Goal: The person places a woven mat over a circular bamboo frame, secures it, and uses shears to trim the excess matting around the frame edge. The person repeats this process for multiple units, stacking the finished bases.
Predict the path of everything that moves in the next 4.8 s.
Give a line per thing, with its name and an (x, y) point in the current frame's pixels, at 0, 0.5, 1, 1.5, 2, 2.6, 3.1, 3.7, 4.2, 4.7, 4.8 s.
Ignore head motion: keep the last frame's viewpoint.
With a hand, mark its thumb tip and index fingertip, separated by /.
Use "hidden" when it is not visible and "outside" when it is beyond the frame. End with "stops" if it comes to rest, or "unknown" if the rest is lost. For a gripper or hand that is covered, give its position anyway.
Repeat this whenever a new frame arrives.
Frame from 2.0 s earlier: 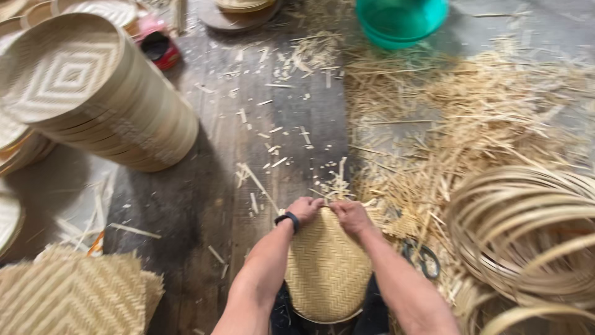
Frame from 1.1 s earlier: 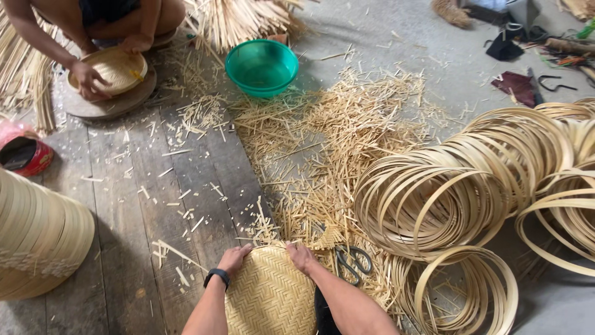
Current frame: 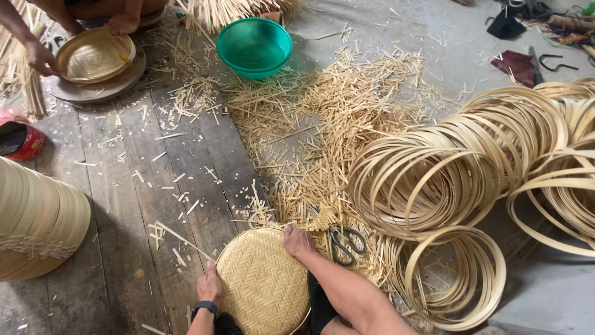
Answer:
round woven bamboo tray: (263, 281) (264, 284) (260, 267) (276, 293) (280, 265) (274, 300) (275, 302) (269, 295) (262, 288) stops
round wooden mold: hidden hidden hidden hidden (276, 250) (274, 299) (275, 300) (268, 297) (261, 287) stops
gray metal shears: (342, 236) (342, 236) (342, 236) (342, 236) (342, 236) (342, 236) (342, 236) (342, 253) (350, 279) (321, 261) (321, 260)
left hand: (210, 257)/(214, 274) (212, 262)/(213, 268) (210, 281)/(196, 282) (212, 287)/(226, 294) (198, 286)/(205, 273) (272, 307)/(237, 295) (268, 308)/(242, 280) (298, 285)/(263, 260) (288, 306)/(283, 263) stops
right hand: (286, 225)/(291, 237) (264, 226)/(270, 235) (334, 195)/(345, 199) (310, 253)/(312, 268) (350, 228)/(340, 228) (278, 289)/(275, 255) (277, 286)/(269, 256) (345, 273)/(353, 255) (346, 286)/(359, 285) (334, 272)/(341, 266) (334, 268)/(341, 264)

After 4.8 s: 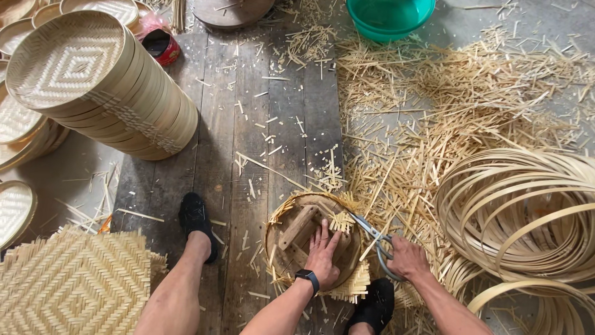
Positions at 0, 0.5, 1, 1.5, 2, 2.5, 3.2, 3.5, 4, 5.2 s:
round woven bamboo tray: (313, 242) (316, 246) (316, 248) (313, 250) (314, 250) (314, 249) (312, 255) (312, 250) (311, 249) (305, 260)
round wooden mold: (312, 241) (315, 245) (316, 247) (313, 249) (313, 249) (313, 248) (311, 255) (311, 250) (311, 249) (303, 259)
gray metal shears: (379, 239) (385, 242) (374, 239) (363, 229) (366, 227) (374, 232) (360, 234) (374, 234) (369, 231) (362, 241)
left hand: (333, 269)/(340, 231) (326, 278)/(345, 245) (317, 282)/(341, 258) (313, 281)/(333, 265) (338, 271)/(330, 237) (322, 288)/(332, 248) (349, 261)/(316, 231) (338, 272)/(326, 229) (326, 281)/(329, 239) (334, 277)/(313, 240)
right hand: (388, 251)/(396, 250) (389, 252)/(402, 251) (375, 242)/(389, 229) (369, 243)/(381, 237) (378, 236)/(381, 230) (382, 240)/(391, 241) (375, 247)/(384, 240) (380, 247)/(391, 243) (370, 246)/(386, 243) (372, 251)/(379, 242)

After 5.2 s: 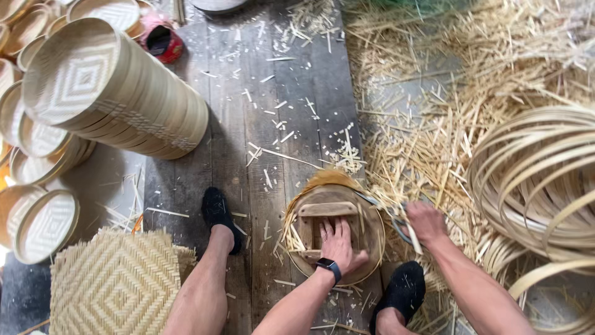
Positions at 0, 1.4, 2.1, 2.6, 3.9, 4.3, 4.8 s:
gray metal shears: (392, 214) (397, 215) (375, 195) (380, 204) (397, 211) (397, 211) (422, 195)
left hand: (364, 250)/(341, 214) (332, 273)/(350, 232) (371, 234)/(336, 201) (364, 253)/(343, 208) (344, 257)/(360, 221) stops
right hand: (407, 220)/(415, 210) (414, 219)/(419, 218) (388, 208)/(395, 196) (393, 217)/(400, 203) (396, 227)/(414, 211) (403, 219)/(413, 220) (418, 211)/(426, 218)

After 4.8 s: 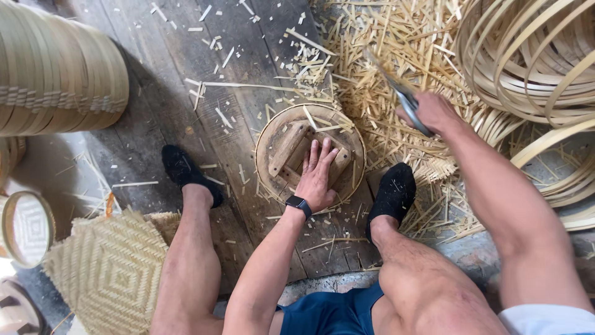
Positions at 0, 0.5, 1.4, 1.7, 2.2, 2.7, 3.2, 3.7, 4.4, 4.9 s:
round woven bamboo tray: (310, 158) (303, 162) (310, 163) (312, 160) (326, 147) (319, 128) (315, 126) (310, 114) (288, 114) outside
round wooden mold: (310, 158) (309, 161) (313, 158) (309, 158) (316, 153) (312, 135) (314, 140) (330, 147) (380, 188) (337, 150)
gray metal shears: (403, 95) (417, 74) (409, 103) stops
left hand: (328, 191)/(335, 150) (332, 192)/(333, 153) (334, 105)/(324, 99) (271, 121)/(269, 125) (267, 159)/(262, 158) (311, 181)/(312, 182) (275, 164)/(268, 164) (274, 179)/(273, 155) (294, 171)/(303, 169) (227, 167)/(215, 142)
right hand: (403, 113)/(413, 119) (419, 82)/(422, 92) (363, 144)/(367, 146) (363, 162)/(366, 161) (367, 146)/(371, 137) (366, 141)/(369, 138) (306, 142)/(314, 124) (328, 138)/(312, 140) (411, 172)/(391, 164) (392, 125)/(360, 121)

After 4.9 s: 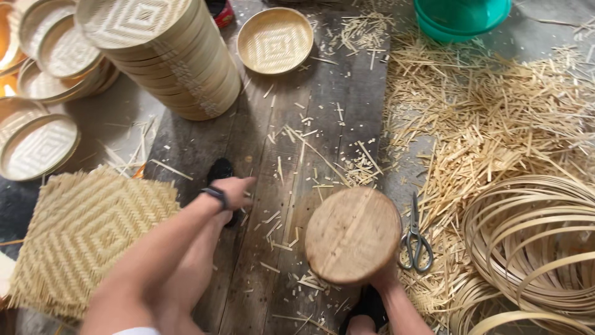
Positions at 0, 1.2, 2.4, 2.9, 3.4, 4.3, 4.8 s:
round wooden mold: (353, 234) (311, 214) (311, 214) (311, 214) (311, 214) hidden hidden
square woven bamboo mat: (91, 242) (91, 242) (329, 218) (320, 216) (334, 212) (305, 207) (313, 224)
left hand: (251, 203)/(251, 179) (194, 221)/(160, 181) (284, 225)/(260, 206) (275, 217)/(267, 214) (307, 248)/(306, 245) (260, 214)/(243, 201) (253, 196)/(231, 181)
right hand: (394, 239)/(369, 225) (366, 257)/(358, 255) (365, 236)/(369, 228) (317, 249)/(324, 217) (316, 250)/(319, 222) (458, 316)/(493, 327) outside

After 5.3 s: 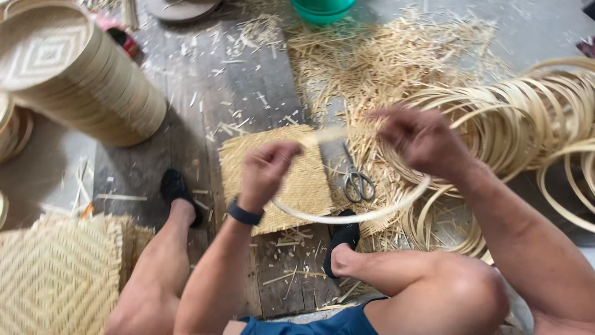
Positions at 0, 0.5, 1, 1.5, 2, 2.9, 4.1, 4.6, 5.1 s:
square woven bamboo mat: (276, 179) (276, 179) (276, 179) (276, 179) (276, 179) (276, 179) (271, 167) (269, 164) (277, 177)
thin bamboo hoop: (351, 175) (271, 151) (274, 157) (288, 179) (270, 165) (276, 174) (272, 170) (268, 165) (276, 176)
left hand: (295, 145)/(301, 147) (192, 143)/(200, 161) (205, 142)/(206, 159) (224, 152)/(222, 168) (231, 175)/(225, 169) (240, 195)/(236, 195) (265, 147)/(260, 146) (264, 143)/(265, 147) (267, 150)/(265, 162)
right hand: (382, 137)/(372, 124) (342, 115)/(331, 104) (354, 118)/(341, 120) (337, 122)/(356, 143) (318, 162)/(321, 156) (318, 165)/(319, 166) (273, 219)/(260, 194) (268, 156)/(269, 144) (291, 142)/(297, 156)

